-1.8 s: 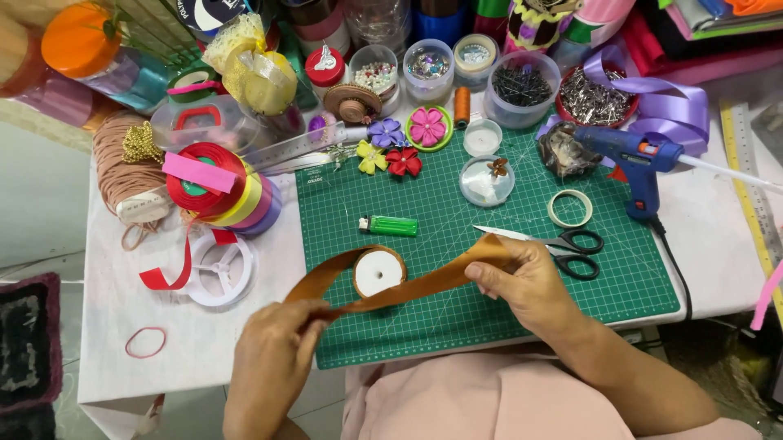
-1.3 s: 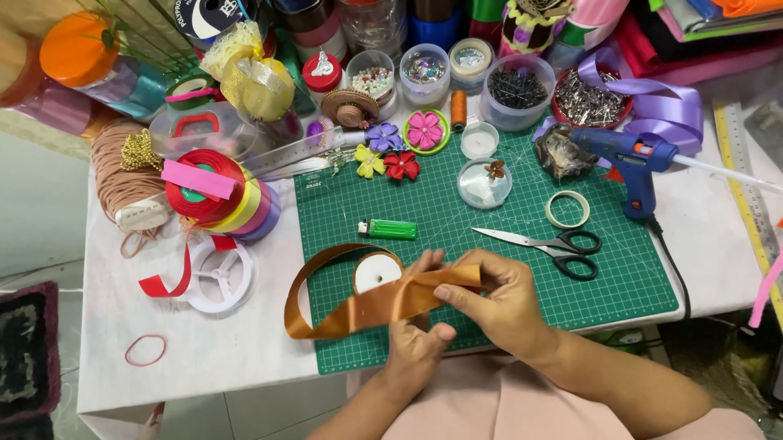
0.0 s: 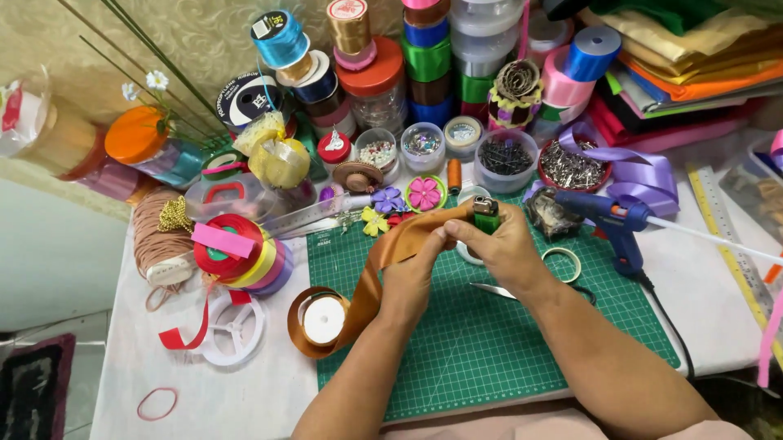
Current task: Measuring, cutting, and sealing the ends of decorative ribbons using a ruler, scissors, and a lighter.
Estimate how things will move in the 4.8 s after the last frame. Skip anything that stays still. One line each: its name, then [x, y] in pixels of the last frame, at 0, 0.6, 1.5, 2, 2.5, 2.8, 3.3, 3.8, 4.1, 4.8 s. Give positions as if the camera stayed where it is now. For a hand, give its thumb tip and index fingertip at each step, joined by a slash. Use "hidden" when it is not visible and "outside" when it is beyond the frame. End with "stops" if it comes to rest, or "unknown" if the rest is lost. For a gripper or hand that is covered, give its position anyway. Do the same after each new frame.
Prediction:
gold satin ribbon: [398, 244] [361, 237] [370, 247] [368, 247] [369, 245] [374, 248] [391, 254] [363, 244] [367, 236] [436, 232]
green lighter: [486, 216] [437, 225] [439, 254] [432, 256] [427, 260] [431, 258] [444, 247] [424, 240] [408, 275] [389, 281]
left hand: [443, 240]/[438, 224] [395, 222]/[383, 200] [407, 228]/[382, 207] [405, 230]/[381, 211] [408, 230]/[384, 211] [415, 234]/[394, 214] [435, 240]/[412, 218] [401, 227]/[372, 208] [403, 226]/[381, 206] [446, 269]/[429, 267]
right hand: [441, 222]/[442, 217] [440, 231]/[425, 221] [448, 225]/[445, 272] [439, 234]/[443, 272] [438, 241]/[442, 280] [442, 237]/[444, 274] [457, 219]/[449, 256] [428, 248]/[426, 239] [410, 278]/[406, 261] [459, 219]/[466, 209]

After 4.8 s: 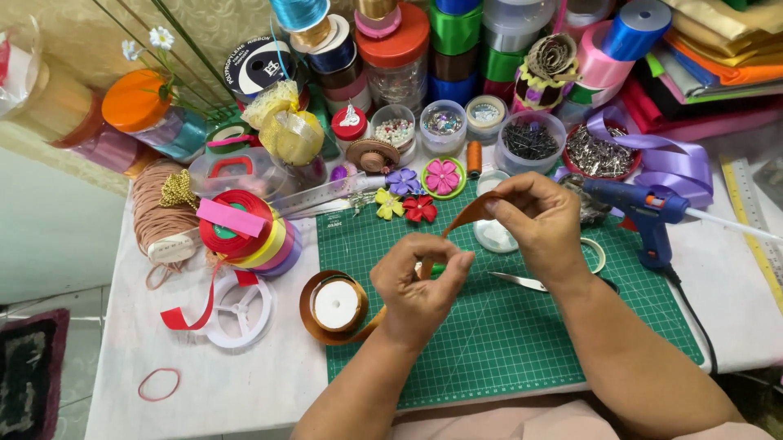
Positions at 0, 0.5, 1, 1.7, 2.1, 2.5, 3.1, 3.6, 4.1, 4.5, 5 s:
gold satin ribbon: [465, 215] [464, 242] [455, 251] [469, 235] [471, 236] [471, 237] [470, 239] [454, 232] [457, 271] [454, 278] [450, 294]
left hand: [479, 254]/[459, 252] [462, 221]/[459, 211] [447, 217]/[456, 209] [463, 231]/[451, 190] [474, 231]/[444, 185] [479, 233]/[445, 185] [474, 232]/[438, 181] [454, 217]/[414, 179] [460, 223]/[425, 183] [452, 220]/[417, 176] [452, 256]/[446, 200]
right hand: [487, 202]/[495, 192] [470, 206]/[484, 205] [457, 220]/[453, 219] [464, 221]/[466, 187] [467, 212]/[475, 185] [465, 215]/[475, 185] [465, 218]/[474, 184] [454, 225]/[458, 193] [459, 219]/[465, 190] [463, 234]/[465, 200] [462, 260]/[454, 235]

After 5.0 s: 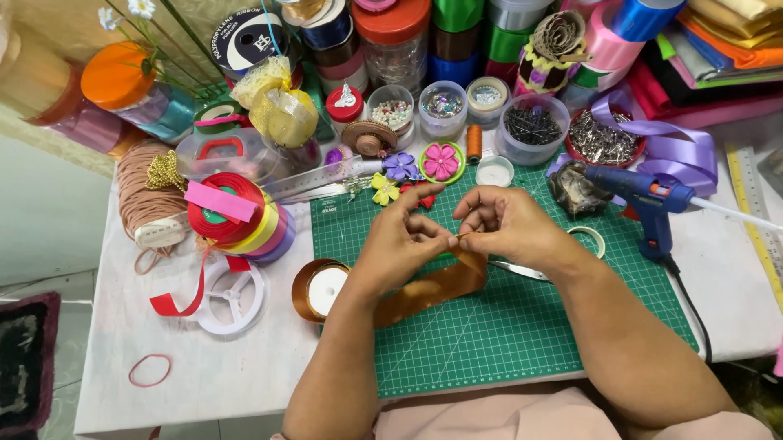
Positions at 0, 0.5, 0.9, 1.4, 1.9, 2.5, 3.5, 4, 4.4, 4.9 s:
gold satin ribbon: [448, 282] [450, 282] [452, 284] [449, 265] [463, 203] [422, 252] [442, 243] stops
black-handled scissors: [529, 271] [529, 271] [529, 271] [558, 285] [566, 292] [505, 349] [465, 314] stops
left hand: [451, 244]/[445, 185] [451, 249]/[449, 186] [455, 257]/[460, 193] [448, 224]/[431, 164] [449, 194]/[414, 127] [401, 251]/[365, 217] [422, 261]/[392, 229] stops
right hand: [461, 247]/[453, 222] [464, 244]/[453, 222] [462, 252]/[455, 232] [570, 277]/[568, 261] [595, 311]/[599, 293] [521, 380]/[525, 366] [480, 350]/[483, 342] [479, 350]/[484, 343] stops

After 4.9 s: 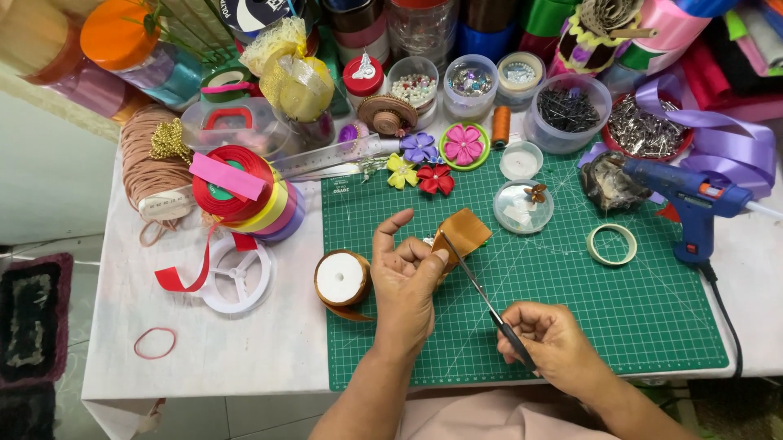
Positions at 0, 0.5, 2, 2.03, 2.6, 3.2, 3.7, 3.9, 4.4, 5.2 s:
gold satin ribbon: [465, 232] [468, 237] [466, 238] [467, 238] [467, 233] [461, 230] [315, 317] stops
green lighter: [428, 241] [428, 241] [428, 241] [428, 241] [428, 241] [428, 241] [428, 241] [428, 241] [443, 243] [555, 210]
short gold ribbon piece: hidden hidden hidden hidden hidden [432, 258] [372, 232] [378, 205] [449, 159] [481, 214]
left hand: [440, 252]/[411, 215] [447, 257]/[418, 219] [441, 253]/[402, 224] [442, 253]/[402, 224] [440, 252]/[403, 224] [438, 251]/[404, 225] [378, 229]/[348, 215] [389, 201]/[359, 180] [466, 157]/[432, 125] [494, 208]/[477, 165]
right hand: [495, 340]/[503, 341] [496, 347]/[507, 346] [495, 345]/[505, 346] [495, 345]/[505, 347] [496, 346]/[504, 348] [493, 343]/[504, 346] [534, 334]/[531, 305] [540, 308]/[543, 310] [459, 242]/[446, 231] [520, 189]/[499, 201]

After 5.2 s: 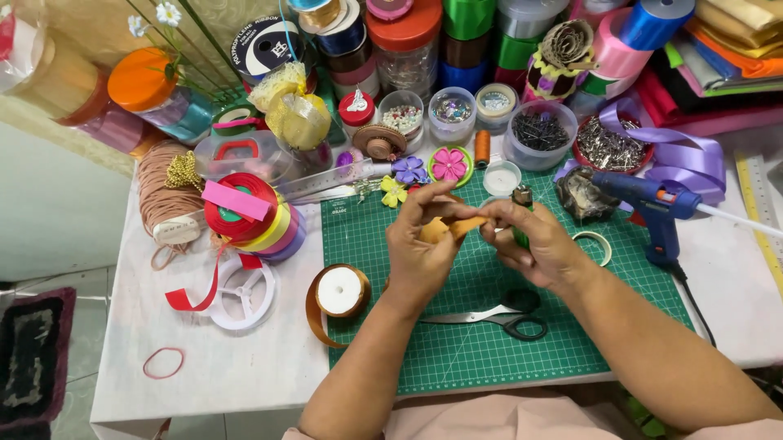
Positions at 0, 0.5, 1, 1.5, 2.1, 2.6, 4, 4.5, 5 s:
green lighter: [522, 216] [543, 198] [499, 213] [493, 224] [486, 236] [481, 237] [487, 225] [496, 224] [509, 206]
short gold ribbon piece: [464, 225] [479, 214] [447, 203] [442, 205] [447, 207] [448, 208] [463, 219] [472, 223] [474, 224]
left hand: [474, 219]/[455, 181] [450, 205]/[453, 177] [452, 203]/[427, 173] [450, 202]/[418, 168] [454, 207]/[421, 171] [454, 208]/[423, 173] [472, 216]/[442, 177] [482, 221]/[452, 181] [484, 225]/[454, 181]
right hand: [498, 203]/[480, 214] [495, 207]/[497, 212] [491, 211]/[474, 204] [505, 199]/[476, 235] [488, 206]/[486, 254] [486, 221]/[483, 255] [489, 211]/[487, 243] [499, 204]/[490, 232] [543, 171]/[488, 207]

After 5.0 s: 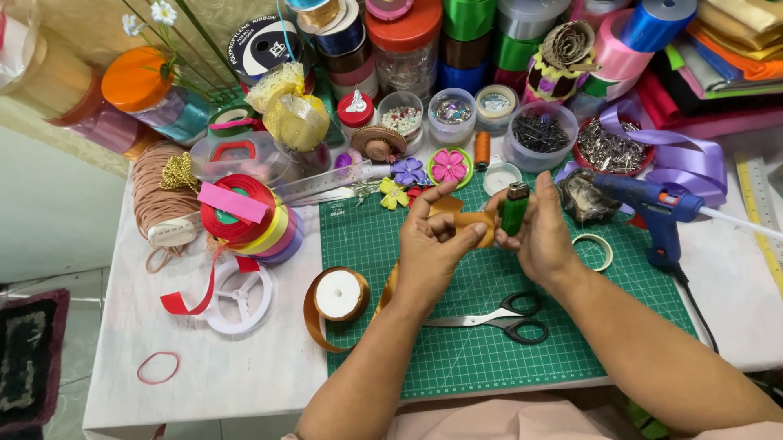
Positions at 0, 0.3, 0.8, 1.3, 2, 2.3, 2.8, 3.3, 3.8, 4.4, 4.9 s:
gold satin ribbon: [389, 285] [389, 285] [389, 285] [389, 285] [389, 285] [444, 217] [492, 227] [490, 223] [451, 224] [480, 231] [493, 234]
green lighter: [514, 210] [524, 207] [523, 226] [482, 248] [521, 273] [533, 268] [560, 299] stops
short gold ribbon piece: [475, 227] [466, 221] [468, 204] [412, 215] [398, 219] [375, 221] stops
left hand: [485, 228]/[455, 184] [478, 223]/[443, 178] [440, 194]/[434, 179] [433, 203]/[402, 167] [414, 216]/[400, 216] [434, 236]/[420, 229] [473, 243]/[481, 231] [466, 211]/[495, 221] [451, 217]/[436, 237] [474, 220]/[477, 246] [502, 241]/[499, 231]
right hand: [545, 174]/[489, 210] [495, 211]/[485, 201] [482, 211]/[485, 204] [467, 257]/[461, 244] [532, 292]/[516, 273] [546, 279]/[536, 263] [488, 221]/[485, 206] [490, 223]/[498, 224] [462, 249]/[456, 254] [507, 224]/[506, 221] [494, 222]/[495, 219]

